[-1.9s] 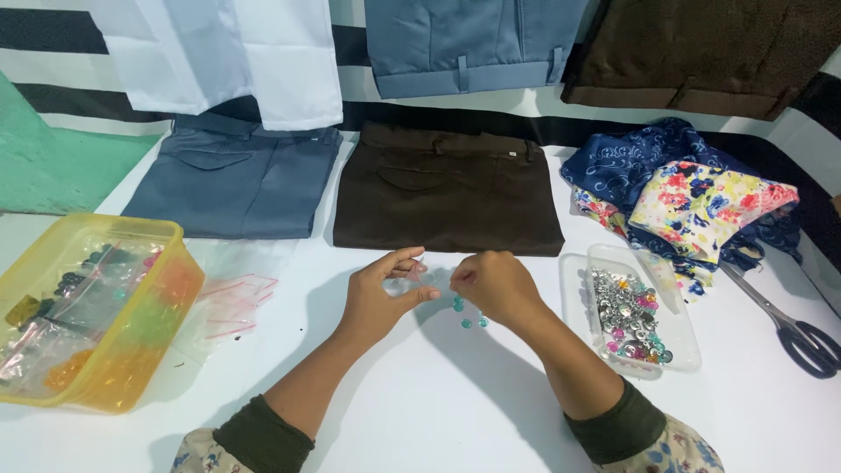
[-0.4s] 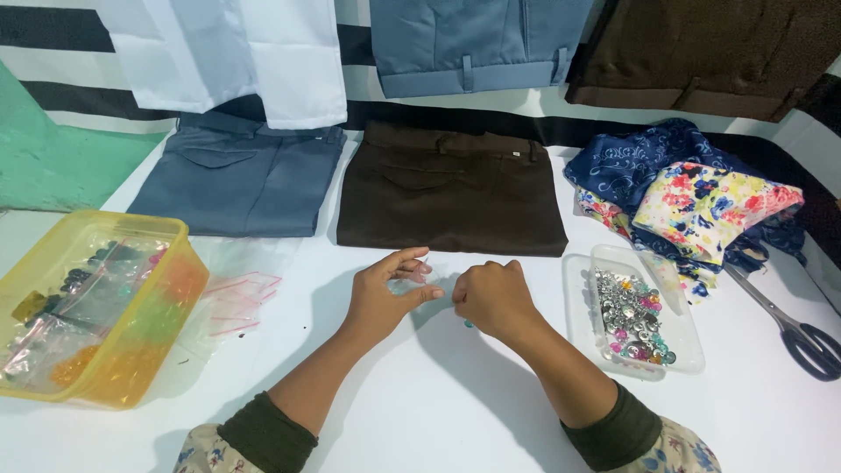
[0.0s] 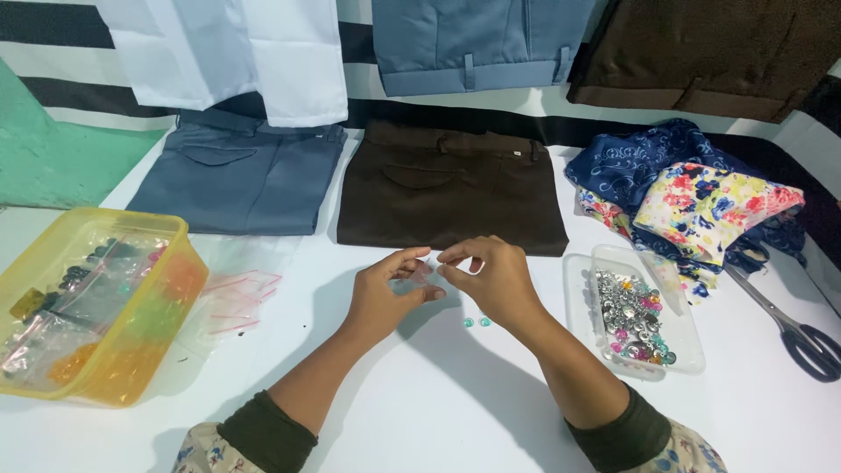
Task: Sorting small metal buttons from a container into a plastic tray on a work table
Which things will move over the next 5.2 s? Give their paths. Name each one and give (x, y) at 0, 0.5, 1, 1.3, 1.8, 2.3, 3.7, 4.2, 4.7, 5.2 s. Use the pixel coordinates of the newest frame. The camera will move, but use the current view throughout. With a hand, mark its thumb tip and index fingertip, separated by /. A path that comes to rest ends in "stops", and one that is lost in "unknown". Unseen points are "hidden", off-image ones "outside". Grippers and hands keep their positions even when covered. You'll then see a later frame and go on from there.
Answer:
teal button: hidden hidden hidden (487, 310) (487, 310) (487, 310) (487, 310) (487, 310) (468, 295) (448, 280)
teal button: hidden hidden hidden hidden (485, 301) (485, 301) (451, 273) hidden hidden hidden
right hand: (448, 270)/(444, 258) (475, 320)/(470, 315) (469, 287)/(462, 281) (453, 268)/(450, 255) (483, 286)/(485, 289) (457, 260)/(457, 253) (456, 277)/(453, 268) (484, 293)/(486, 292) (489, 306)/(491, 307) (455, 278)/(449, 272)

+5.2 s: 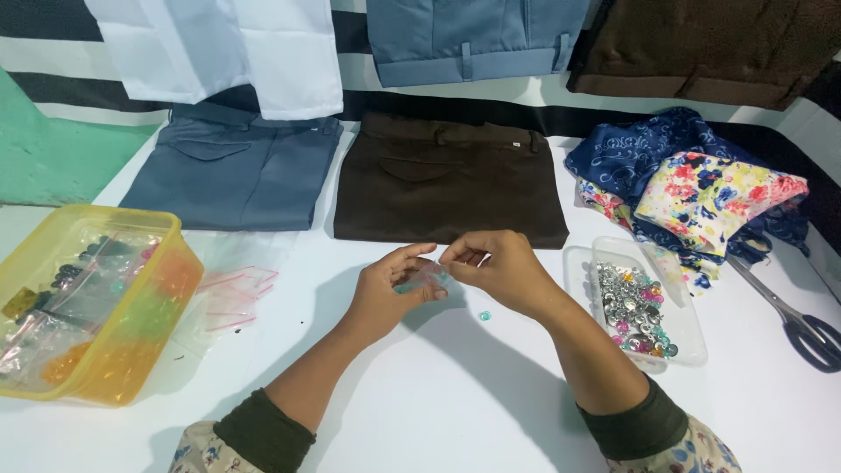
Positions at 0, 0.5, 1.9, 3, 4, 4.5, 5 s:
small clear zip bag: (431, 279) (429, 279) (427, 275) (375, 323) (49, 308) (91, 319) (62, 316)
left hand: (448, 294)/(436, 245) (444, 288)/(436, 249) (437, 276)/(440, 246) (378, 282)/(383, 295) (5, 304)/outside (55, 342)/(60, 319) outside/(2, 268)
right hand: (451, 273)/(445, 267) (490, 322)/(482, 312) (443, 276)/(440, 273) (384, 297)/(378, 265) (103, 292)/(95, 285) (141, 307)/(145, 301) (252, 234)/(248, 226)

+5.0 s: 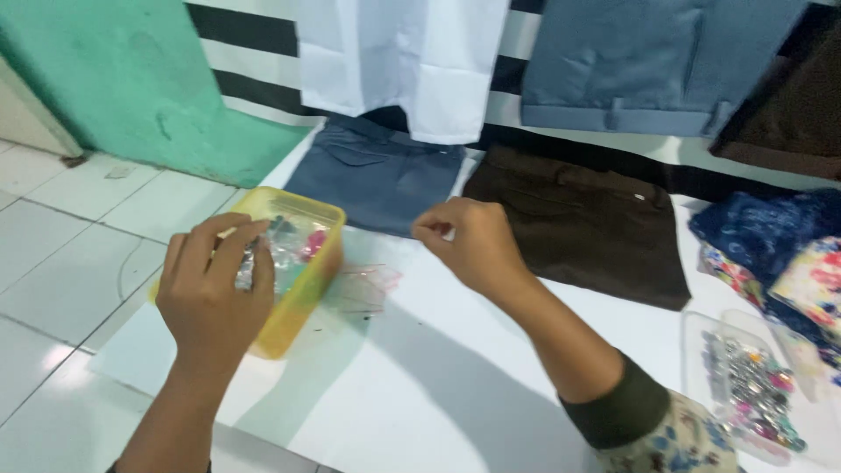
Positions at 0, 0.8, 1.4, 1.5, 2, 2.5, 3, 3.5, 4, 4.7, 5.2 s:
left hand: (256, 237)/(265, 225) (720, 372)/(729, 370) (741, 394)/(741, 371) (734, 385)/(732, 370) (732, 370)/(741, 370) (768, 366)/(771, 351) (752, 354)/(762, 352) stops
right hand: (419, 233)/(417, 226) (790, 364)/(777, 355) (770, 387)/(768, 372) (760, 390)/(757, 373) (763, 382)/(758, 375) (779, 366)/(775, 356) (777, 366)/(767, 355) (745, 383)/(743, 374) (773, 371)/(762, 364) (771, 376)/(764, 369) (770, 404)/(769, 395)

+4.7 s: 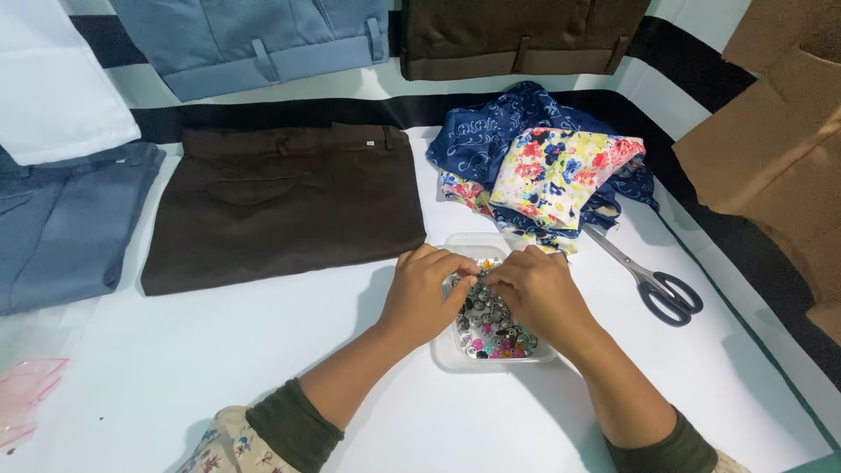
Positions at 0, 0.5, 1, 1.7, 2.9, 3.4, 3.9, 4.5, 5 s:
left hand: (469, 280)/(474, 277) (471, 284)/(475, 280) (428, 298)/(430, 295) (279, 327)/(285, 320) (466, 293)/(472, 289) (464, 300)/(469, 295) (461, 286)/(465, 286) (466, 276)/(470, 270) (466, 276)/(469, 275)
right hand: (496, 290)/(491, 286) (496, 320)/(495, 311) (479, 273)/(477, 269) (302, 325)/(304, 324) (493, 262)/(487, 252) (489, 276)/(477, 267) (490, 290)/(479, 275) (489, 291)/(482, 281) (483, 299)/(477, 286)

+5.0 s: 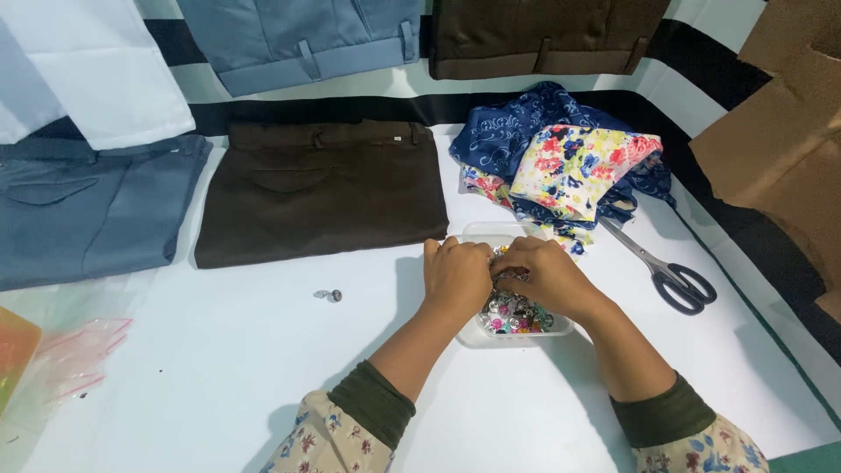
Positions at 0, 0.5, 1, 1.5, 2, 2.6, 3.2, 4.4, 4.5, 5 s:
silver metal button: hidden hidden hidden hidden hidden hidden (307, 302) (321, 317) stops
silver metal button: hidden hidden hidden hidden hidden (363, 324) (336, 294) stops
left hand: (483, 264)/(486, 263) (485, 263)/(487, 263) (486, 265)/(483, 271) (492, 260)/(484, 272) (480, 250)/(487, 244) (350, 331)/(355, 322) (308, 313)/(310, 300) (297, 316)/(312, 301) (297, 318)/(313, 300) (310, 318)/(325, 300)
right hand: (499, 284)/(493, 272) (497, 283)/(493, 273) (497, 278)/(496, 275) (498, 283)/(493, 277) (499, 263)/(494, 267) (359, 325)/(358, 333) (341, 299)/(340, 295) (340, 307)/(335, 297) (341, 307)/(335, 297) (364, 292)/(353, 278)

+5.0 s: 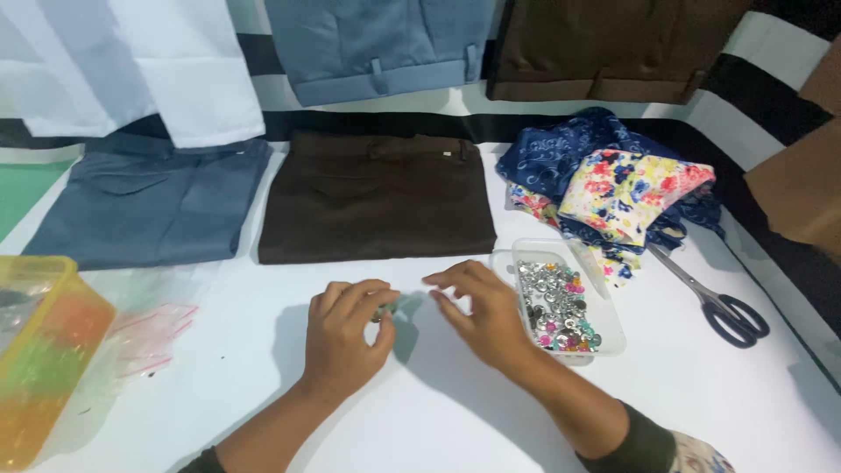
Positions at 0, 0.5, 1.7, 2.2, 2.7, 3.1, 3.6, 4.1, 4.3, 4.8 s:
silver metal button: hidden hidden hidden (558, 240) (548, 242) (542, 247) (547, 248) (500, 256) (432, 290) (380, 309)
left hand: (379, 314)/(396, 297) (510, 296)/(516, 288) (536, 279)/(539, 279) (561, 241)/(558, 254) (547, 245)/(549, 239) (543, 247)/(545, 244) (547, 249)/(550, 246) (494, 265)/(501, 256) (430, 293)/(434, 287) (370, 318)/(381, 305)
right hand: (433, 293)/(424, 279) (576, 266)/(573, 257) (586, 239)/(585, 241) (575, 247)/(572, 244) (569, 256)/(569, 241) (540, 296)/(536, 291) (545, 305)/(539, 298) (553, 257)/(554, 258) (522, 272)/(522, 279) (404, 310)/(405, 314)

